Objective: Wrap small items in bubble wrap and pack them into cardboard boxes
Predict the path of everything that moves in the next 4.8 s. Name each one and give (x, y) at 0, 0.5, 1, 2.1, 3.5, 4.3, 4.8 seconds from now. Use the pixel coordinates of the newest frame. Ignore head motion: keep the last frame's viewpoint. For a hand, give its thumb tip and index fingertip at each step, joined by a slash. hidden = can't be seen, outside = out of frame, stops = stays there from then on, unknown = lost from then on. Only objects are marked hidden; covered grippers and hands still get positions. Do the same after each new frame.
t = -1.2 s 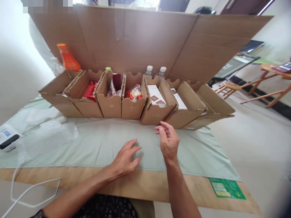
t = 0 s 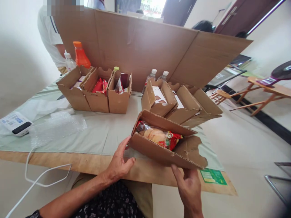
cardboard box with rice cracker bag: (166, 142) (140, 115) stops
bubble wrap sheet: (58, 128) (58, 128) (58, 128) (131, 148) (128, 149) (127, 149) (131, 153)
left hand: (131, 157)/(129, 137) (118, 135)/(114, 120) (112, 155)/(117, 145) (110, 150)/(115, 142) (121, 156)/(124, 144) (113, 146)/(117, 138) (113, 142)/(119, 140)
right hand: (171, 163)/(177, 155) (149, 130)/(151, 126) (129, 141)/(127, 141) (150, 147)/(150, 142) (145, 157)/(147, 148) (139, 146)/(139, 139) (144, 153)/(146, 151)

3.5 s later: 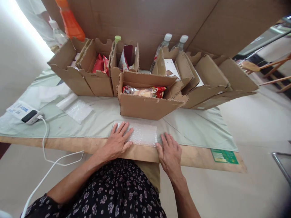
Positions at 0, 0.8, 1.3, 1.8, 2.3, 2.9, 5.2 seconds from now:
left hand: (130, 140)/(133, 128) (122, 130)/(125, 122) (122, 127)/(127, 124) (114, 146)/(126, 136) (123, 145)/(126, 134) (125, 140)/(128, 135) (127, 112)/(133, 110)
right hand: (156, 141)/(157, 132) (149, 130)/(148, 123) (156, 137)/(157, 136) (132, 155)/(126, 151) (142, 153)/(139, 147) (140, 144)/(138, 138) unknown

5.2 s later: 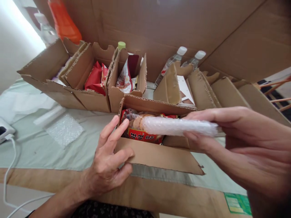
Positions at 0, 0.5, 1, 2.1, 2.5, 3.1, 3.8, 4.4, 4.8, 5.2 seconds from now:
cardboard box with rice cracker bag: (155, 134) (156, 133) (158, 128) hidden hidden (143, 162) (142, 152) (168, 139) (164, 97) (173, 96)
bubble wrap sheet: hidden (165, 140) (172, 140) hidden hidden (169, 145) (158, 120) (162, 110) (159, 81) (156, 79)
left hand: (122, 154)/(131, 156) (125, 154)/(132, 157) (123, 154)/(114, 126) unknown

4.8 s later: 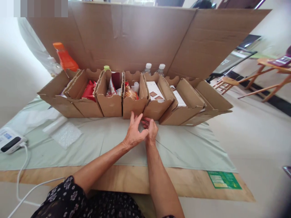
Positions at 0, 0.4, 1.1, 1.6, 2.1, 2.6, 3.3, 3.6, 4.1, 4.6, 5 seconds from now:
cardboard box with rice cracker bag: (135, 96) (132, 88) stops
cardboard box with maroon and white packet: (110, 94) (110, 94) (114, 130) (136, 138) (144, 121) (147, 122) (150, 122) stops
left hand: (145, 130)/(142, 114) (116, 155)/(121, 147) (88, 157)/(82, 142) (109, 155)/(109, 143) (119, 140)/(119, 128) (122, 144)/(121, 128) (122, 145)/(120, 127) (119, 156)/(121, 143) (97, 156)/(95, 143) (94, 169)/(93, 155) (94, 173)/(97, 162)
right hand: (153, 118)/(145, 119) (128, 112)/(130, 103) (133, 152)/(130, 149) (150, 156)/(153, 150) (157, 140)/(160, 136) (160, 142)/(162, 139) (162, 143)/(164, 136) (157, 154)/(161, 144) (172, 160)/(177, 150) (167, 169)/(167, 159) (73, 139)/(68, 139)

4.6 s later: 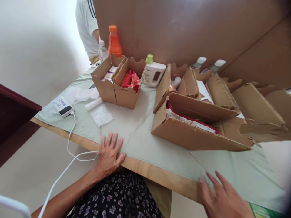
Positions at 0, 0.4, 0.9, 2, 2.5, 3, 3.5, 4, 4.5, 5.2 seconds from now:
bubble wrap sheet: (100, 113) (98, 112) (143, 148) (169, 155) (165, 154) (161, 153) (160, 155) (162, 153) (140, 149) (136, 135)
left hand: (122, 152)/(123, 140) (123, 155)/(126, 147) (131, 152)/(135, 142) (133, 138)/(130, 127) (151, 155)/(157, 140) (151, 157)/(154, 144) (145, 153)/(149, 142) (131, 141)/(131, 138) (134, 116)/(133, 103) (127, 146)/(128, 134)
right hand: (199, 179)/(200, 169) (109, 121)/(104, 119) (175, 164)/(164, 158) (210, 171)/(213, 169) (167, 161)/(170, 147) (196, 181)/(198, 170) (160, 156)/(160, 146) (197, 165)/(196, 165) (144, 178)/(151, 161) (145, 146)/(147, 135)

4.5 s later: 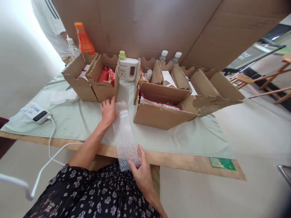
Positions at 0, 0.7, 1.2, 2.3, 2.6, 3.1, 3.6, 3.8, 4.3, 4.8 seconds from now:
bubble wrap sheet: (125, 137) (119, 125) (119, 123) (122, 128) (121, 133) (132, 146) (236, 81) (186, 82) (161, 96) (159, 99)
left hand: (116, 109)/(113, 97) (113, 136)/(112, 126) (117, 139)/(117, 132) (116, 132)/(116, 127) (116, 140)/(115, 131) (128, 150)/(134, 141) (162, 109)/(157, 101) (160, 111)/(156, 110) (159, 109)/(157, 107) (160, 109)/(156, 106)
right hand: (131, 160)/(136, 144) (127, 131)/(130, 123) (129, 140)/(125, 137) (125, 139)/(123, 133) (124, 137)/(123, 133) (136, 150)/(134, 144) (229, 104)/(244, 90) (189, 93)/(190, 89) (162, 103)/(167, 103) (169, 102)/(172, 103)

